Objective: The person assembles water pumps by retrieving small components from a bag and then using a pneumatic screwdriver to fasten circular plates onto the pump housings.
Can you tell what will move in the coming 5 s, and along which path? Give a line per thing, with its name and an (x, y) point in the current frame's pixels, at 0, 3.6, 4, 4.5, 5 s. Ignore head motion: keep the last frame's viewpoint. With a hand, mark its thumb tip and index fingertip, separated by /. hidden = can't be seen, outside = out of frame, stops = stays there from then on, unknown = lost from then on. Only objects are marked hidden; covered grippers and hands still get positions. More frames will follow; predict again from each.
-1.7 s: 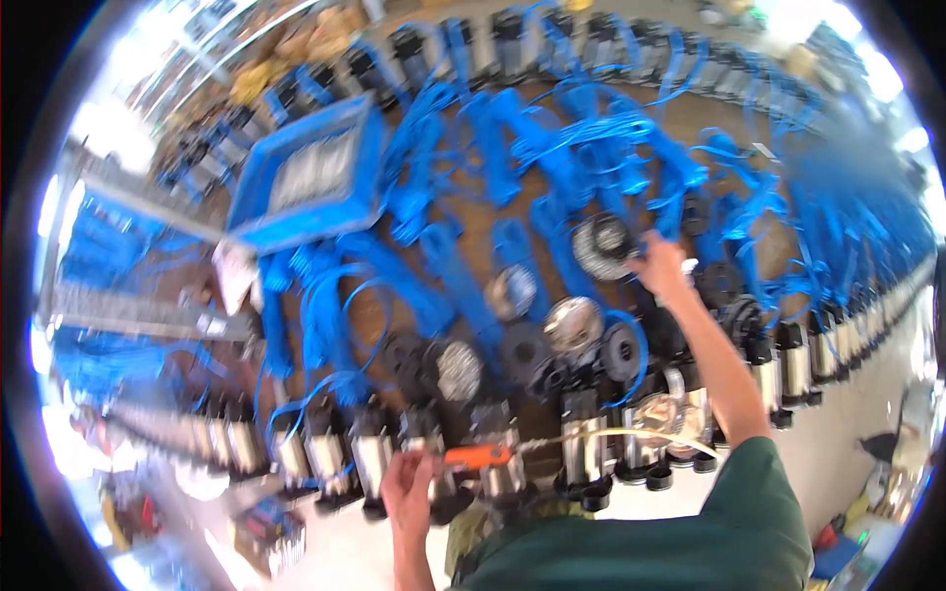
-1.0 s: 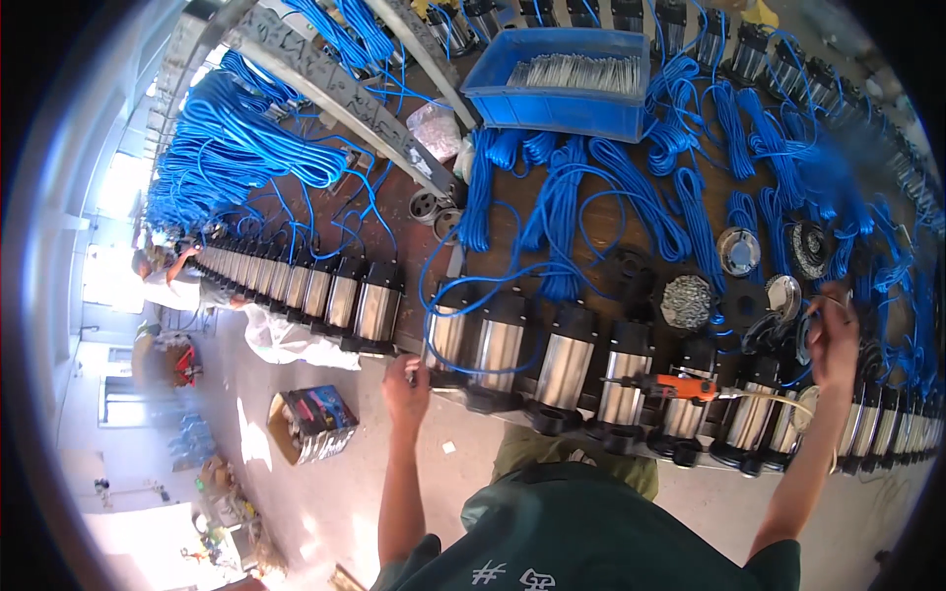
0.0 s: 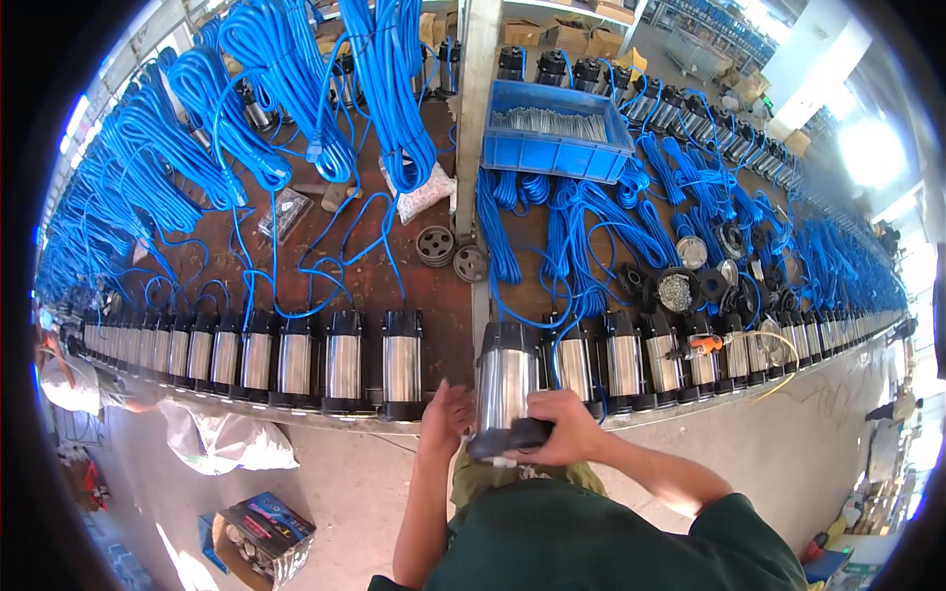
steel and black water pump: (507, 390) (610, 433) stops
black circular plate: (633, 281) (635, 292) (636, 381) (660, 393) (645, 405)
left hand: (444, 380)/(468, 384) (618, 422)/(557, 369) (605, 355)/(606, 333) (642, 393)/(628, 350) (624, 423)/(612, 369)
right hand: (516, 448)/(536, 427) (657, 289)/(644, 290) (696, 349)/(697, 339) (670, 385)/(667, 378) (643, 373)/(641, 362)

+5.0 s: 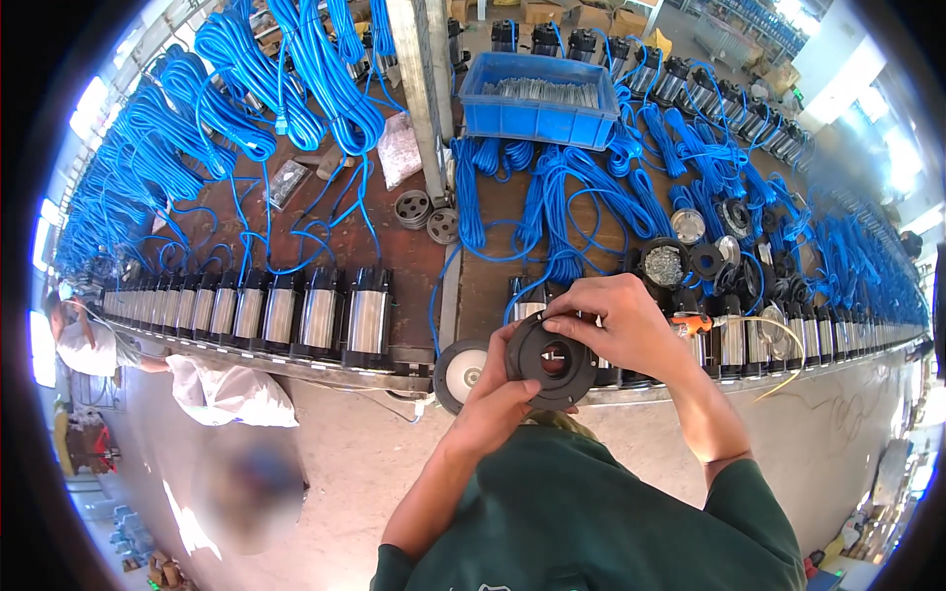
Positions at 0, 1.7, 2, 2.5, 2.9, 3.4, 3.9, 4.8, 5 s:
steel and black water pump: (470, 377) (466, 385) (475, 383) (477, 387) (472, 391) (540, 379) hidden hidden hidden
black circular plate: (551, 361) (478, 379) (473, 376) (471, 375) (475, 374) (537, 382) hidden hidden hidden
orange pneumatic screwdriver: (690, 322) (690, 322) (690, 322) (690, 322) (690, 322) (678, 329) (702, 341) (767, 389) (763, 381)
black round dish of screws: (735, 217) (735, 217) (735, 217) (735, 217) (735, 217) (735, 217) (736, 219) (714, 187) (678, 194)
left hand: (536, 381)/(535, 322) (479, 424)/(422, 372) (493, 418)/(439, 356) (488, 418)/(441, 362) (485, 423)/(440, 364) (682, 272)/(681, 265) (723, 213)/(719, 212) (689, 180)/(687, 192) (651, 188)/(649, 197)
right hand: (557, 326)/(558, 313) (526, 385)/(530, 375) (515, 378)/(510, 349) (510, 384)/(502, 346) (515, 378)/(513, 341) (675, 320)/(670, 327) (694, 338)/(682, 329) (765, 387)/(752, 374) (763, 379)/(751, 367)

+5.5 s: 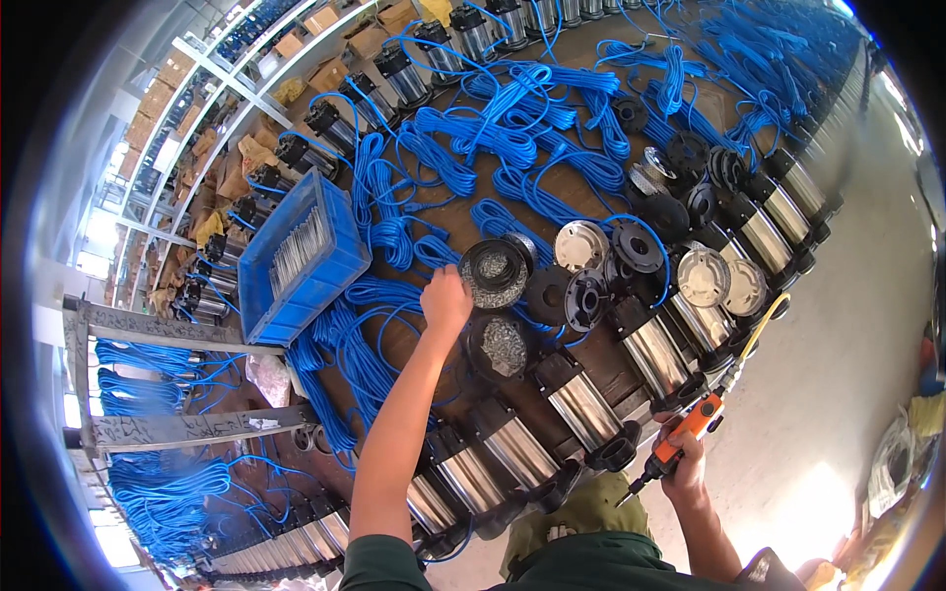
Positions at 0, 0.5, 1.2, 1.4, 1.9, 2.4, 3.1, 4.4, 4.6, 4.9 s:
orange pneumatic screwdriver: (687, 430) (696, 429) (700, 436) (702, 439) (705, 455) (710, 451) (716, 460) outside outside outside
left hand: (461, 286)/(454, 284) (470, 295)/(464, 286) (442, 288)/(453, 287) (446, 285)/(463, 285) (474, 292)/(464, 287) (458, 278)/(452, 294) (477, 292)/(464, 286) (437, 280)/(431, 287) (361, 384)/(351, 402) outside
right hand: (676, 439)/(660, 421) (686, 436)/(672, 421) (693, 438)/(679, 427) (696, 442)/(683, 430) (695, 463)/(688, 444) (702, 459)/(693, 440) (706, 473)/(697, 447) outside/(668, 573) outside outside

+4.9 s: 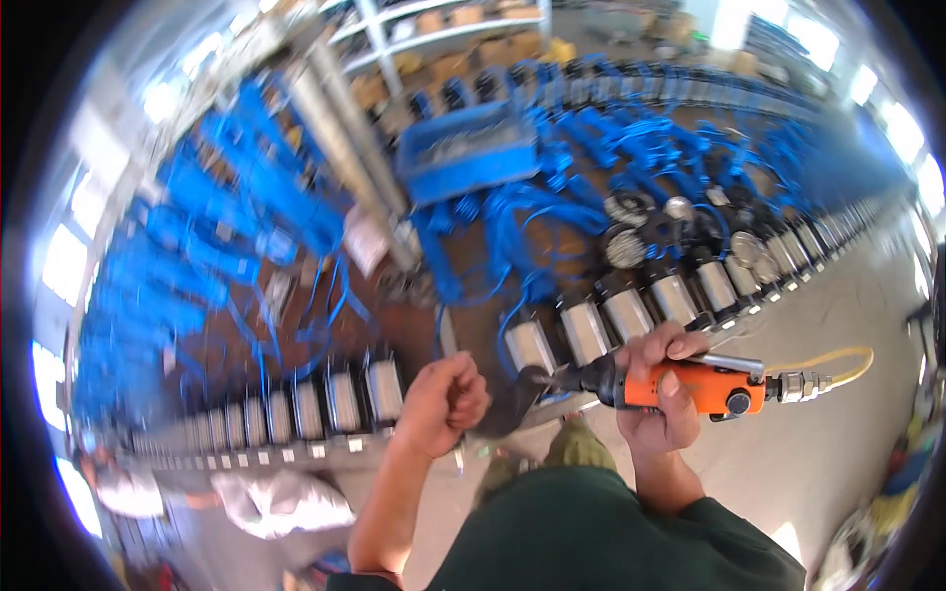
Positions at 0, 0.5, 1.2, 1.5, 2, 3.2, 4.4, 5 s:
orange pneumatic screwdriver: (683, 389) (562, 392) (570, 364) (543, 319) (517, 317) (497, 326) (501, 331) (487, 367)
left hand: (462, 352)/(464, 379) (466, 434)/(473, 434) (464, 400)/(472, 397) (476, 382)/(483, 367) (478, 418)/(449, 393) (512, 435)/(454, 392) (445, 460)/(444, 445) (455, 439)/(463, 433)
right hand: (667, 380)/(671, 339) (539, 400)/(535, 371) (541, 371)/(547, 339) (507, 332)/(506, 303) (484, 340)/(477, 317) (463, 352)/(456, 335) (467, 360)/(455, 332) (464, 395)/(453, 366)

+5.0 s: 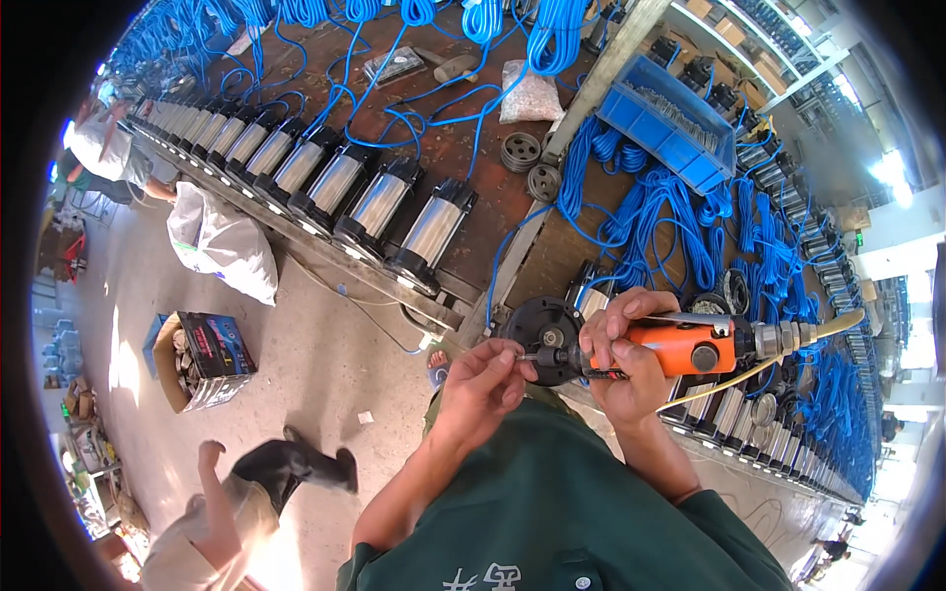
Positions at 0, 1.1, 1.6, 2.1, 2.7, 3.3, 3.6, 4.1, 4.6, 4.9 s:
orange pneumatic screwdriver: (673, 346) (664, 366) (614, 378) (608, 370) (686, 314) (667, 311) (654, 299) (679, 307) (686, 331) (696, 332)
left hand: (507, 351)/(517, 351) (526, 380)/(532, 362) (535, 375)/(533, 354) (536, 375)/(534, 355) (456, 349)/(459, 336) (458, 324)/(468, 311) (464, 312)/(476, 302) (469, 306)/(488, 307) (502, 317)/(513, 323) (516, 320)/(525, 329)
right hand: (622, 346)/(633, 308) (608, 367)/(624, 336) (558, 372)/(564, 354) (549, 365)/(558, 345) (638, 303)/(654, 273) (612, 304)/(625, 274) (604, 303)/(607, 275) (619, 299)/(628, 261) (631, 325)/(645, 282) (644, 329)/(657, 285)

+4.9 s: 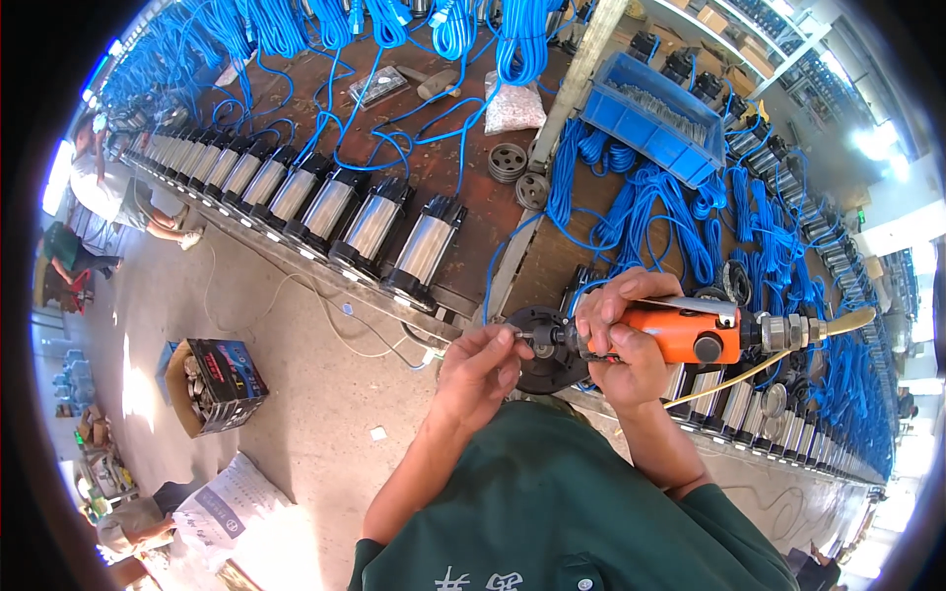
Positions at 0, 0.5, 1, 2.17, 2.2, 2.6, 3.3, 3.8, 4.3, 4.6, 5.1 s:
orange pneumatic screwdriver: (674, 332) (678, 309) (612, 285) (682, 327) (686, 327) (687, 380) (634, 391) (652, 369) (669, 342) (667, 339) hidden
left hand: (503, 331)/(513, 339) (522, 301)/(530, 315) (528, 295)/(529, 309) (506, 331)/(518, 331) (508, 334)/(521, 335) (548, 405)/(556, 384) (534, 392)/(530, 376) (459, 371)/(465, 358) (491, 371)/(501, 366) (496, 368)/(503, 364) (507, 349)/(519, 340)
right hand: (620, 333)/(631, 288) (632, 304)/(641, 263) (557, 287)/(562, 263) (627, 329)/(633, 284) (629, 330)/(639, 284) (631, 385)/(650, 349) (580, 391)/(581, 372) (592, 374)/(598, 336) (590, 355)/(598, 310) (598, 349)/(602, 306) (573, 328)/(583, 292)

